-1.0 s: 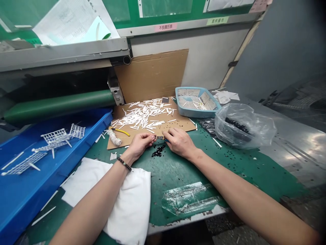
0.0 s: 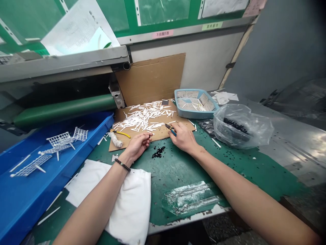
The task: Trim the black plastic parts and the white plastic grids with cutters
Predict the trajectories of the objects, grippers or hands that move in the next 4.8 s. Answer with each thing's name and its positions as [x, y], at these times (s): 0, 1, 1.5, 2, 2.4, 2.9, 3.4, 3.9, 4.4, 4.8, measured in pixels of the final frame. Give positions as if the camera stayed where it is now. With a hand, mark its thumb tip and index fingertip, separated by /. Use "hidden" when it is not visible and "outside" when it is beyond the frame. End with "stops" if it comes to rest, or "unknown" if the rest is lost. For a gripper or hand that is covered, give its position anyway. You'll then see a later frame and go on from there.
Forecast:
blue-handled cutters: [171, 129] [164, 137] [161, 141] [162, 144] [165, 138] [165, 137] [164, 138] [161, 142] stops
small black plastic part: [152, 135] [150, 139] [153, 141] [154, 143] [151, 142] hidden hidden hidden hidden hidden
left hand: [150, 136]/[151, 135] [152, 139]/[151, 139] [154, 141]/[153, 139] [155, 144]/[154, 142] [151, 139]/[150, 143] [159, 146]/[159, 148] [159, 149]/[160, 151] [160, 141]/[155, 145] [158, 143]/[156, 147] [156, 143]/[154, 148]
right hand: [170, 132]/[170, 126] [164, 140]/[165, 134] [164, 144]/[161, 137] [164, 146]/[164, 143] [165, 140]/[165, 136] [165, 140]/[165, 135] [165, 140]/[165, 136] [159, 142]/[157, 140] [159, 144]/[158, 142] [159, 146]/[158, 143]

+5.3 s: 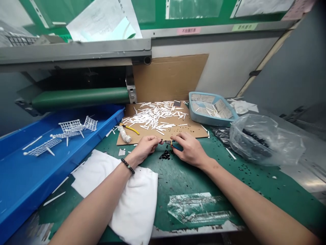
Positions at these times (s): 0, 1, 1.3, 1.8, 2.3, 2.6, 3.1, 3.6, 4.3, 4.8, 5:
blue-handled cutters: [172, 143] [171, 145] [170, 145] [170, 144] [178, 136] [179, 136] [177, 140] [172, 144] stops
left hand: [162, 140]/[162, 145] [163, 141]/[159, 147] [164, 140]/[158, 145] [164, 138]/[158, 144] [156, 131]/[154, 135] [167, 143]/[166, 145] [162, 138]/[160, 138] [163, 142]/[162, 140] [164, 144]/[163, 141] stops
right hand: [174, 145]/[170, 139] [173, 149]/[173, 145] [172, 148]/[172, 143] [172, 145]/[171, 141] [176, 139]/[175, 131] [177, 139]/[176, 131] [175, 143]/[173, 135] [171, 148]/[170, 139] stops

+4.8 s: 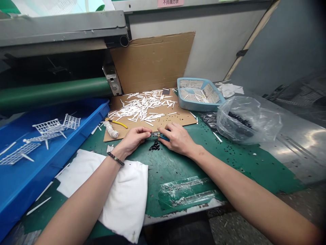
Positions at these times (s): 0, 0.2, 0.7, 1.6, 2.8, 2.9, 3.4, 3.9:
blue-handled cutters: [160, 135] [160, 135] [169, 123] [179, 114] [165, 135] [166, 137] [165, 138] [170, 131]
left hand: [153, 136]/[152, 133] [153, 136]/[152, 134] [148, 132]/[150, 129] [165, 130]/[162, 136] [157, 136]/[156, 132] [157, 137]/[157, 134] [158, 139]/[158, 136] [154, 132]/[151, 135]
right hand: [160, 139]/[159, 131] [160, 139]/[158, 131] [165, 128]/[167, 118] [177, 120]/[176, 114] [166, 140]/[165, 133] [166, 141]/[165, 133] [167, 142]/[167, 137] [169, 133]/[169, 128]

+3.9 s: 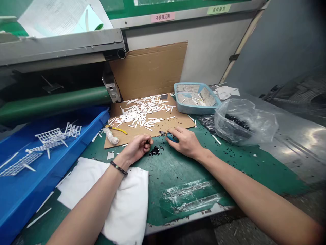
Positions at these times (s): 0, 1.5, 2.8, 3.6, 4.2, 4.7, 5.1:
small black plastic part: hidden hidden hidden [156, 141] [157, 143] [159, 143] [161, 146]
left hand: [152, 138]/[150, 141] [157, 140]/[155, 137] [154, 148]/[157, 148] [156, 144]/[155, 146] [157, 143]/[155, 145] [159, 145]/[157, 146] [163, 149]/[162, 145]
right hand: [168, 138]/[168, 133] [166, 144]/[165, 138] [167, 141]/[167, 135] [164, 143]/[162, 138] [166, 143]/[164, 138] [161, 143]/[161, 140] [162, 145]/[159, 141]

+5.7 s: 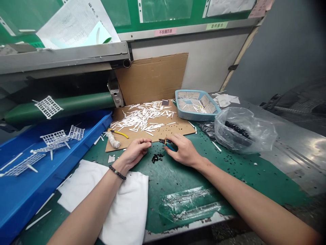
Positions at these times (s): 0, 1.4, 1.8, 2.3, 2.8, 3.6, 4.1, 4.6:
left hand: [154, 145]/[152, 143] [151, 145]/[152, 143] [164, 156]/[164, 156] [159, 144]/[157, 148] [157, 146]/[156, 144] [157, 146]/[155, 144] [156, 146]/[156, 143] [156, 150]/[156, 152]

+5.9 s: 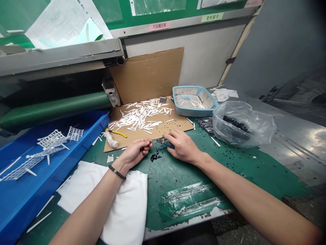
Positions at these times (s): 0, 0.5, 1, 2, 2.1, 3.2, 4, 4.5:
blue-handled cutters: [165, 142] [163, 145] [163, 149] [167, 140] [167, 140] [169, 137] [166, 141] [163, 144]
small black plastic part: [151, 142] [153, 144] [155, 147] hidden hidden hidden hidden hidden
left hand: [151, 143]/[153, 143] [155, 145]/[154, 144] [157, 149]/[154, 149] [158, 152]/[156, 154] [158, 151]/[155, 154] [158, 153]/[157, 155] [155, 142]/[153, 143] [156, 143]/[155, 142]
right hand: [170, 146]/[164, 139] [167, 150]/[161, 141] [168, 152]/[166, 149] [170, 144]/[166, 139] [169, 143]/[166, 137] [173, 140]/[169, 135] [169, 145]/[166, 137] [166, 148]/[164, 141]

